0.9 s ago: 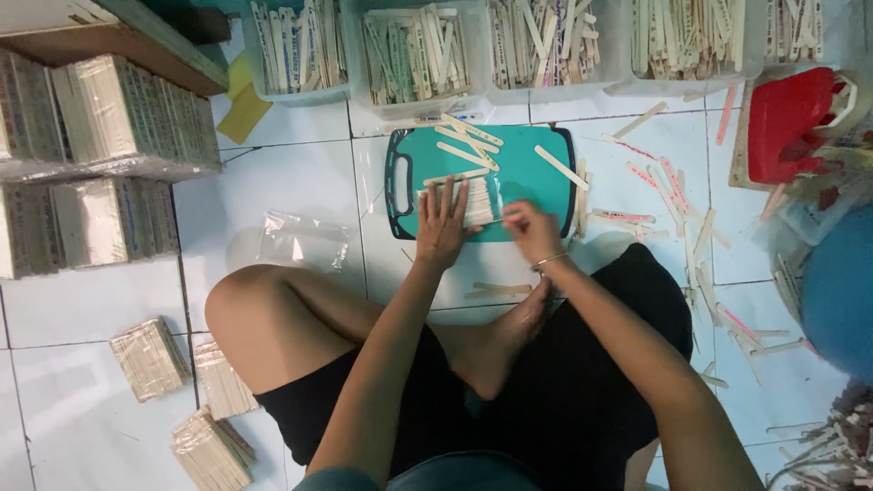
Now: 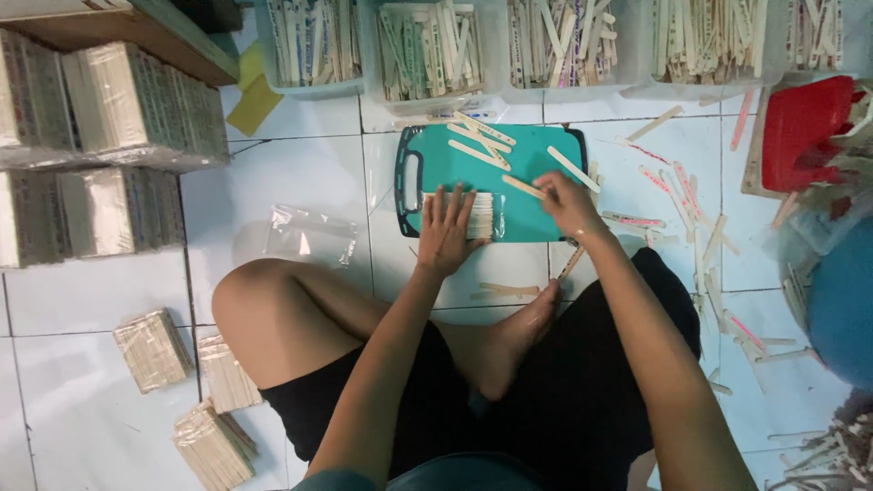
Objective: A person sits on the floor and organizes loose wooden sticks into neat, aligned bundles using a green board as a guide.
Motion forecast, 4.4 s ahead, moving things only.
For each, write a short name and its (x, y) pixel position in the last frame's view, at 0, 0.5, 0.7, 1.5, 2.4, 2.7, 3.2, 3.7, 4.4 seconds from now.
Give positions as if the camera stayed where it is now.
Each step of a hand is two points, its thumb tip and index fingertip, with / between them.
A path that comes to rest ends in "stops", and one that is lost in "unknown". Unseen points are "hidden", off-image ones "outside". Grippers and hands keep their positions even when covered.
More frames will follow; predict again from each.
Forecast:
printed wooden stick: (527, 188) (524, 214) (524, 213) hidden hidden hidden hidden hidden hidden
pale wooden stick: (573, 169) (573, 169) (573, 169) (573, 169) (573, 169) (573, 169) (565, 173) (521, 214) (506, 225)
left hand: (488, 241)/(474, 190) (490, 241)/(476, 190) (491, 242)/(476, 191) (490, 248)/(490, 200) (476, 229)/(478, 205) (480, 221)/(488, 190) stops
right hand: (542, 197)/(535, 187) (532, 220)/(529, 212) (532, 217)/(531, 211) (515, 206)/(519, 191) (514, 217)/(513, 193) (504, 219)/(521, 179) (565, 177)/(568, 168) (526, 219)/(518, 215) (511, 221)/(518, 226)

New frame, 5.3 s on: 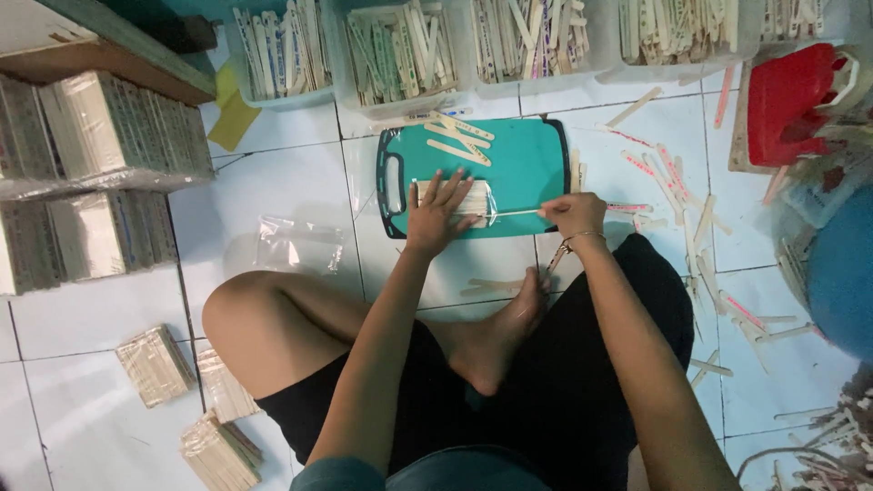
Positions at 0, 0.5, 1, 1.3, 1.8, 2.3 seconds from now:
clear plastic bag of wooden sticks: (454, 202) (454, 200) (510, 249) (516, 257) (515, 251) (511, 260)
left hand: (475, 221)/(473, 180) (479, 224)/(473, 174) (504, 247)/(499, 239) (503, 256)/(499, 247) (493, 242)/(493, 238) (496, 248)/(500, 239)
right hand: (545, 211)/(541, 206) (496, 214)/(491, 197) (536, 249)/(532, 245) (536, 259)/(538, 247) (538, 242)/(545, 237) (539, 251)/(539, 241)

